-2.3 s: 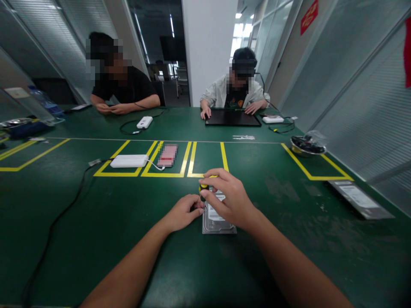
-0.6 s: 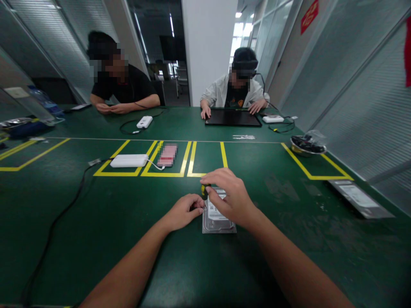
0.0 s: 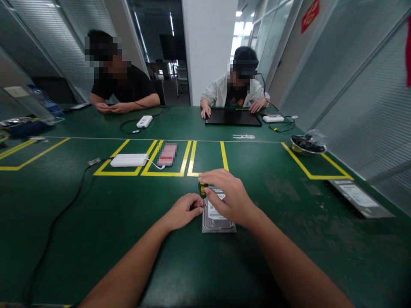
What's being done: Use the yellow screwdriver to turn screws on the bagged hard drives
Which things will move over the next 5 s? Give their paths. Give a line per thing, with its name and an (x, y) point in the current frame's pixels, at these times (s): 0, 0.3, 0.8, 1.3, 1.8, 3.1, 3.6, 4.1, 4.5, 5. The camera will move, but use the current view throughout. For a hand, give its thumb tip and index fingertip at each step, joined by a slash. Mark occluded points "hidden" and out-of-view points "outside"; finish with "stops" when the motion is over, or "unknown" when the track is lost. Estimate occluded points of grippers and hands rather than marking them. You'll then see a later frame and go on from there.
yellow and black screwdriver: (203, 192) (204, 190) (204, 193) (204, 194) (205, 192) (249, 179) (260, 186) (258, 188) stops
right hand: (207, 190)/(199, 184) (204, 191)/(200, 184) (209, 188)/(200, 186) (210, 189)/(198, 187) (203, 191)/(201, 186) (253, 180)/(250, 174) (262, 192)/(262, 187) (260, 199)/(260, 191) (274, 196)/(277, 192) (320, 202)/(318, 205)

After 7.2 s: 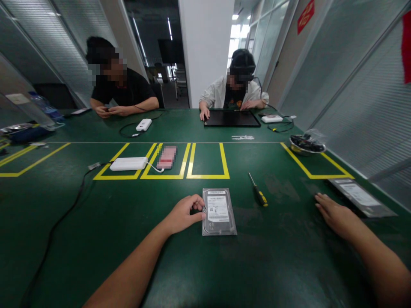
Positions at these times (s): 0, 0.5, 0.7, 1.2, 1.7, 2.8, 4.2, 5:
small silver screw: hidden hidden hidden hidden hidden hidden (328, 200) (227, 202)
right hand: (318, 205)/(314, 197) (327, 212)/(311, 199) (336, 216)/(322, 202) (323, 208)/(330, 212) (328, 208)/(327, 210) (326, 205)/(328, 209) (329, 197)/(330, 204) (229, 201)/(228, 206)

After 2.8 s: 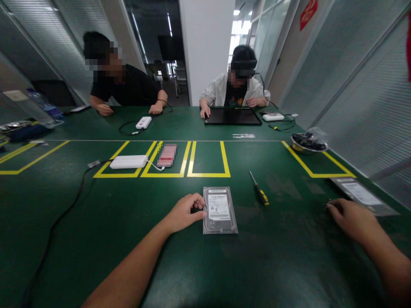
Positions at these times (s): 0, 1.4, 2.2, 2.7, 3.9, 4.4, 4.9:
small silver screw: hidden (330, 199) (228, 200) (222, 212) (222, 217) (207, 202) (206, 201)
left hand: (206, 214)/(204, 207) (206, 213)/(205, 207) (207, 213)/(204, 207) (222, 220)/(220, 217) (217, 214)/(220, 214) (205, 203)/(207, 204) (205, 201)/(207, 201)
right hand: (328, 204)/(330, 208) (331, 196)/(332, 203) (230, 200)/(230, 205) (224, 210)/(223, 214) (222, 213)/(221, 217) (223, 220)/(220, 204) (239, 239)/(226, 200)

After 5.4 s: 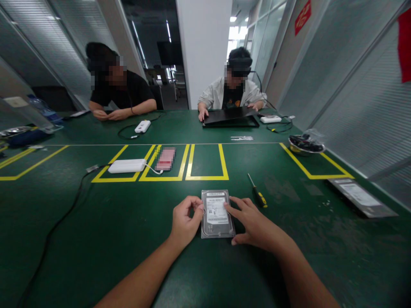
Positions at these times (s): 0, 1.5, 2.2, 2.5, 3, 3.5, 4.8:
bagged hard drive: (217, 213) (205, 217) stops
small silver screw: (202, 205) (208, 208) (214, 216) (214, 215) (216, 215) hidden hidden
left hand: (201, 205)/(201, 206) (205, 208)/(206, 209) (209, 219)/(212, 218) (210, 217)/(212, 219) (215, 219)/(215, 221) (216, 224)/(215, 224) (221, 211)/(219, 213)
right hand: (236, 243)/(223, 204) (224, 248)/(214, 206) (224, 246)/(216, 206) (224, 246)/(216, 206) (223, 245)/(217, 206) (223, 245)/(217, 206) (227, 234)/(223, 201)

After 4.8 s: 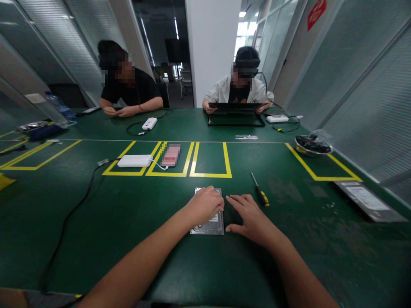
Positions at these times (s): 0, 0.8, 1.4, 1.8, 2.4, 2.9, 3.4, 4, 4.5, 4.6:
yellow and black screwdriver: (260, 191) (260, 191) (258, 189) (258, 190) (256, 185) (255, 182) (255, 189) (245, 195) stops
left hand: (223, 207)/(221, 209) (222, 208)/(220, 210) (217, 248)/(219, 209) (213, 238)/(220, 210) stops
right hand: (228, 229)/(225, 197) (232, 221)/(230, 195) (256, 196)/(260, 190) (260, 199)/(261, 191) (267, 182)/(269, 178) (270, 181)/(267, 179) (270, 183)/(268, 180) (254, 191)/(255, 184) stops

